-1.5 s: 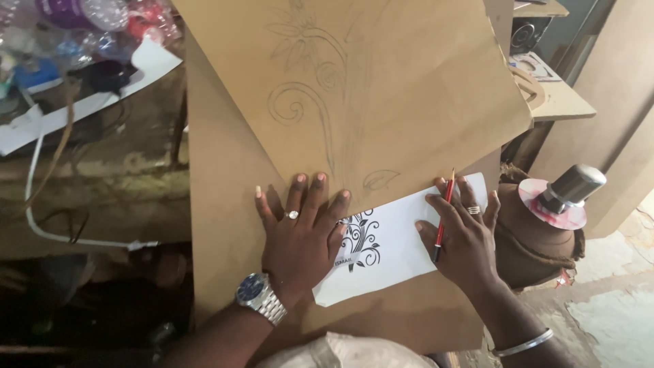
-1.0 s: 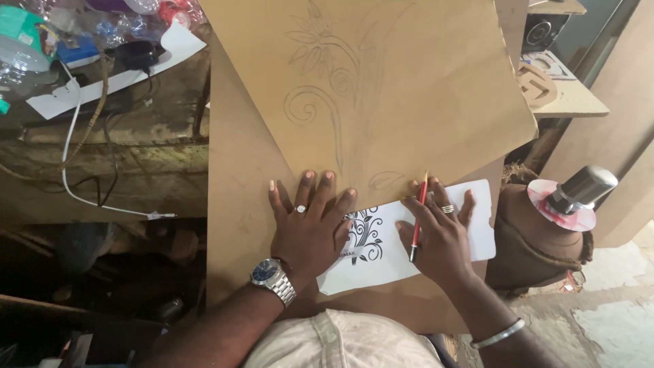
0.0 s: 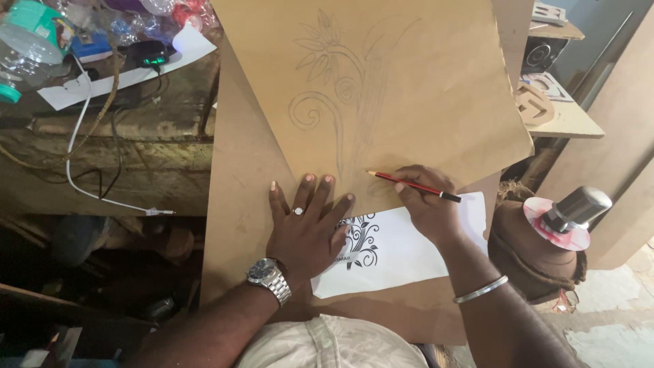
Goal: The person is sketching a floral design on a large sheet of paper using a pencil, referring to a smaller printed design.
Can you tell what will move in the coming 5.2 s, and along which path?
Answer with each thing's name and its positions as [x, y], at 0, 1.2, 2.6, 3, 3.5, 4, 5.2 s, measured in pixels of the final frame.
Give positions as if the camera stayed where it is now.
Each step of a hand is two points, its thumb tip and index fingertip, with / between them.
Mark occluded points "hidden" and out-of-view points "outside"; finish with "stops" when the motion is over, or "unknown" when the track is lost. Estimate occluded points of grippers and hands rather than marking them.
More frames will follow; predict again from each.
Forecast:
large brown sheet with floral sketch: [376, 90] [379, 107] stops

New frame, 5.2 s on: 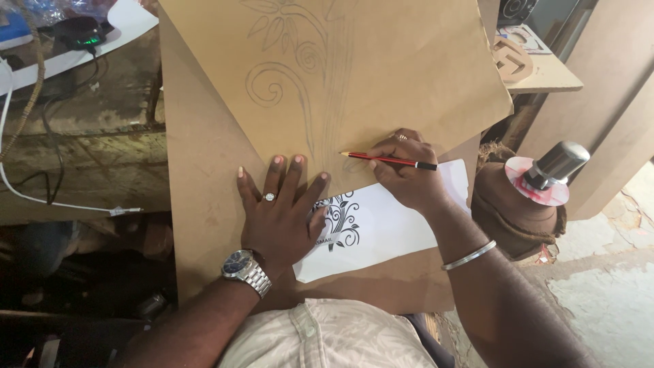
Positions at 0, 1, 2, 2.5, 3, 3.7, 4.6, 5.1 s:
red and black pencil: [388, 160] [388, 159] [387, 161] [387, 162] [392, 150] [418, 127] [461, 140] [470, 160]
right hand: [374, 163]/[374, 155] [375, 163]/[373, 154] [374, 164]/[373, 155] [374, 165]/[372, 157] [378, 153]/[378, 144] [403, 127]/[406, 120] [444, 138]/[446, 132] [451, 155]/[454, 149]

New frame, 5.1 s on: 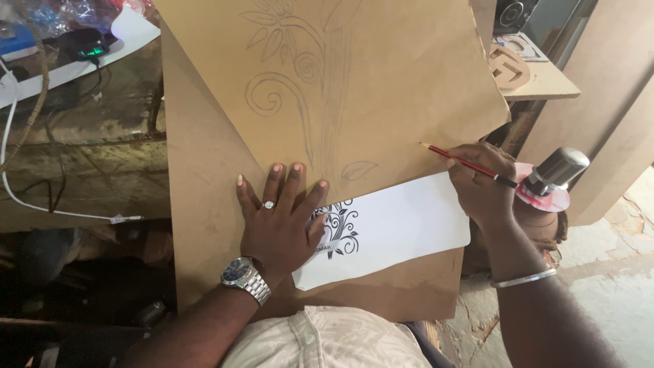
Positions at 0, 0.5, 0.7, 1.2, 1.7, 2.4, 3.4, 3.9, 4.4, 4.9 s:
red and black pencil: [469, 165] [467, 175] [462, 181] [452, 185] [457, 179] [432, 178] [393, 182] [360, 165] stops
large brown sheet with floral sketch: [341, 86] [341, 86] [341, 86] [341, 86] [341, 84] [344, 77] [374, 72] stops
small white paper with printed floral design: [380, 230] [380, 230] [380, 230] [380, 230] [380, 229] [352, 239] [310, 235] stops
left hand: [321, 218]/[322, 185] [322, 217]/[322, 185] [322, 217]/[321, 185] [321, 217]/[321, 185] [321, 218]/[321, 185] [304, 214]/[310, 180] [312, 194]/[292, 154] [313, 195]/[293, 154] [310, 191]/[293, 154] [280, 184]/[294, 155]
right hand: [451, 159]/[454, 153] [449, 171]/[451, 166] [443, 176]/[445, 169] [432, 181]/[434, 176] [440, 172]/[433, 161] [419, 185]/[420, 163] [376, 176]/[370, 165] [343, 163]/[342, 155] stops

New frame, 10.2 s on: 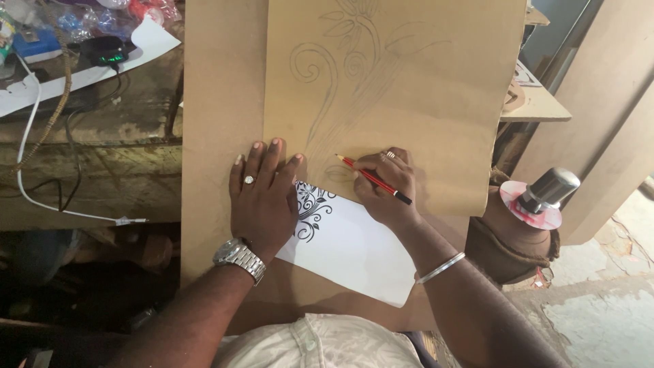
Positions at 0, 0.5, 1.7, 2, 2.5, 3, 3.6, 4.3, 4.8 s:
red and black pencil: [373, 179] [381, 175] [390, 173] [381, 177] [397, 173] [404, 173] [391, 175] [403, 173] [404, 174]
right hand: [360, 177]/[359, 170] [367, 170]/[367, 166] [375, 167]/[375, 163] [368, 171]/[367, 165] [385, 167]/[385, 162] [391, 166]/[392, 162] [377, 168]/[377, 163] [392, 169]/[390, 161] [391, 168]/[391, 163]

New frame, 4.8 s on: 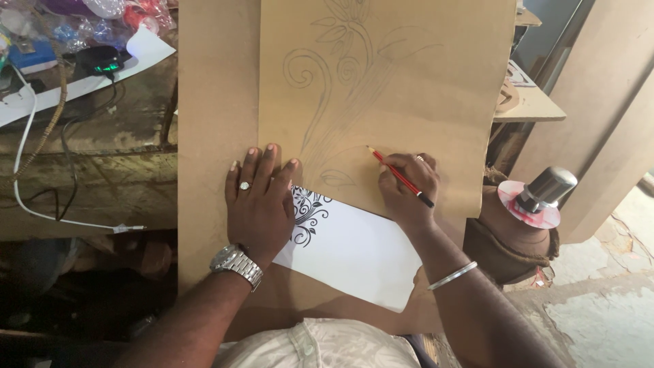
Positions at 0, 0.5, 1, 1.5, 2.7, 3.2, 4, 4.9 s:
red and black pencil: [400, 176] [414, 180] [400, 175] [413, 177] [436, 164] [436, 153] [432, 155] [440, 157]
right hand: [387, 170]/[387, 165] [401, 173]/[401, 167] [387, 168]/[387, 163] [401, 173]/[401, 164] [415, 158]/[417, 152] [413, 154]/[407, 149] [409, 154]/[403, 151] [417, 159]/[409, 155]

